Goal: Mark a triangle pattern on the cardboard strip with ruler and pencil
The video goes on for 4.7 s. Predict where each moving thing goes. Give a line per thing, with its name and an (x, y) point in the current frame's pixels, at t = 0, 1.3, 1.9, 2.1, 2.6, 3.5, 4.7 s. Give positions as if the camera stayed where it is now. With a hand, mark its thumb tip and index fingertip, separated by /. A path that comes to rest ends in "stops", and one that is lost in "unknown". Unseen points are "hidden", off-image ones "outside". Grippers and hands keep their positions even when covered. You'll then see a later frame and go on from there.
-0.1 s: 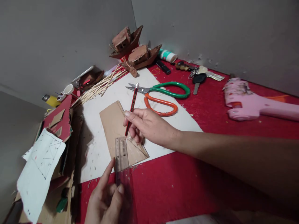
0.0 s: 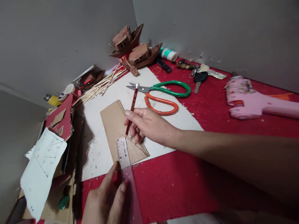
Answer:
red and black pencil: (132, 110) (133, 109) (133, 110) (133, 110) (134, 109) (142, 114) (137, 123)
left hand: (122, 183)/(117, 161) (125, 166)/(126, 146) (123, 165)/(124, 145) (122, 165)/(123, 145) (121, 166)/(122, 145) (125, 165)/(127, 145) (126, 166)/(126, 144)
right hand: (125, 112)/(126, 124) (126, 112)/(126, 124) (125, 117)/(127, 125) (126, 117)/(127, 125) (126, 116)/(127, 125) (129, 131)/(129, 132) (128, 135)/(133, 143)

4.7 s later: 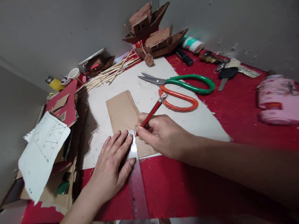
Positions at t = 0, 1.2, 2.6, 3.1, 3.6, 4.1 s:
clear plastic ruler: (136, 172) (135, 172) (129, 173) stops
red and black pencil: (150, 115) (146, 125) (154, 114) (150, 119) (146, 129) (155, 112)
left hand: (131, 159)/(134, 137) (131, 160)/(133, 136) (126, 160)/(127, 138) stops
right hand: (137, 127)/(144, 136) (135, 140)/(141, 147) (137, 126)/(141, 131) (138, 135)/(141, 139) (137, 145)/(142, 150) (137, 129)/(143, 129)

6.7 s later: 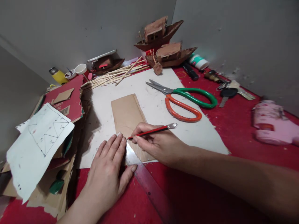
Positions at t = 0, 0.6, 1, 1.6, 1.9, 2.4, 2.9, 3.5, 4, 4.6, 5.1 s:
clear plastic ruler: (140, 173) (142, 175) (142, 174) (134, 174) (131, 174) (131, 175) (132, 175) (135, 176) stops
red and black pencil: (151, 131) (153, 139) (150, 143) (168, 113) (164, 115) (165, 120) (165, 121) (165, 122) (164, 121) (164, 129) (162, 129)
left hand: (133, 164)/(128, 140) (133, 164)/(128, 140) (133, 164)/(128, 140) (126, 167)/(120, 143) (124, 170)/(118, 146) (123, 169)/(115, 144) (123, 174)/(120, 150) (122, 176)/(125, 157) (122, 180)/(127, 180) (120, 170)/(125, 167) (122, 187)/(126, 180)
right hand: (134, 137)/(134, 142) (145, 152)/(153, 158) (146, 157)/(156, 161) (142, 124)/(148, 126) (140, 127)/(145, 128) (140, 132)/(140, 132) (142, 132)/(140, 133) (143, 135)/(141, 136) (143, 133)/(140, 134) (142, 136)/(136, 139) (141, 137)/(136, 139)

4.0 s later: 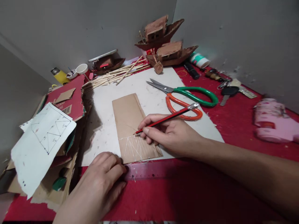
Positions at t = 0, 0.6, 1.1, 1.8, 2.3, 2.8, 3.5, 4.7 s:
clear plastic ruler: (136, 171) (133, 172) (135, 172) (132, 188) (119, 182) (119, 155) (118, 152) (120, 149)
red and black pencil: (164, 119) (164, 127) (162, 127) (160, 133) (160, 128) stops
left hand: (123, 177)/(128, 178) (121, 168)/(125, 165) (123, 184)/(127, 178) (116, 194)/(122, 194) (101, 172)/(107, 181) (109, 135)/(113, 139) (120, 175)/(122, 151) (126, 170)/(127, 148)
right hand: (143, 131)/(141, 133) (143, 134)/(137, 137) (142, 135)/(137, 138) (142, 132)/(133, 129) (143, 128)/(136, 125) stops

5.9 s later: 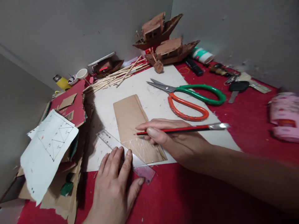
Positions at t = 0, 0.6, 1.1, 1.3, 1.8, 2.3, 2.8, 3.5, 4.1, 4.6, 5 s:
clear plastic ruler: (124, 153) (124, 154) (124, 154) (124, 153) (124, 153) (124, 153) (120, 160) (122, 164) (115, 161) stops
red and black pencil: (178, 129) (149, 143) (145, 143) (144, 143) (149, 144) (155, 151) (176, 119) (156, 126) (148, 152) (144, 152) (144, 152)
left hand: (137, 175)/(132, 152) (138, 176)/(131, 153) (138, 177)/(130, 153) (138, 178)/(131, 154) (137, 176)/(131, 154) (138, 177)/(130, 153) (135, 183)/(126, 161) (118, 143)/(118, 144) (133, 190)/(137, 175) (137, 187)/(138, 168) (137, 185)/(137, 167)
right hand: (145, 129)/(137, 134) (134, 145)/(126, 149) (132, 146)/(125, 150) (132, 146)/(125, 150) (137, 150)/(143, 164) (147, 155)/(155, 167) (151, 116)/(146, 120) (145, 126)/(144, 119) (123, 155)/(122, 156) (125, 154)/(128, 159) (126, 154)/(129, 160)

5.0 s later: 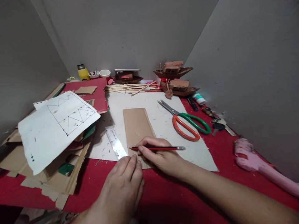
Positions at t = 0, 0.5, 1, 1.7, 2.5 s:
clear plastic ruler: (121, 153) (121, 153) (123, 161) (132, 205) (132, 205)
red and black pencil: (156, 148) (156, 150) (173, 129) (173, 139) hidden
brown cardboard strip: (139, 135) (139, 135) (139, 135) (132, 122) (117, 117)
scissors with green and orange handles: (183, 119) (183, 119) (183, 119) (183, 119) (176, 117)
left hand: (140, 177)/(142, 162) (140, 175)/(142, 163) (127, 161)/(122, 145) (158, 163)/(150, 145) (109, 180)/(118, 139)
right hand: (139, 147)/(139, 153) (139, 147)/(137, 152) (159, 125)/(158, 124) (166, 133)/(158, 123) (179, 128)/(180, 121)

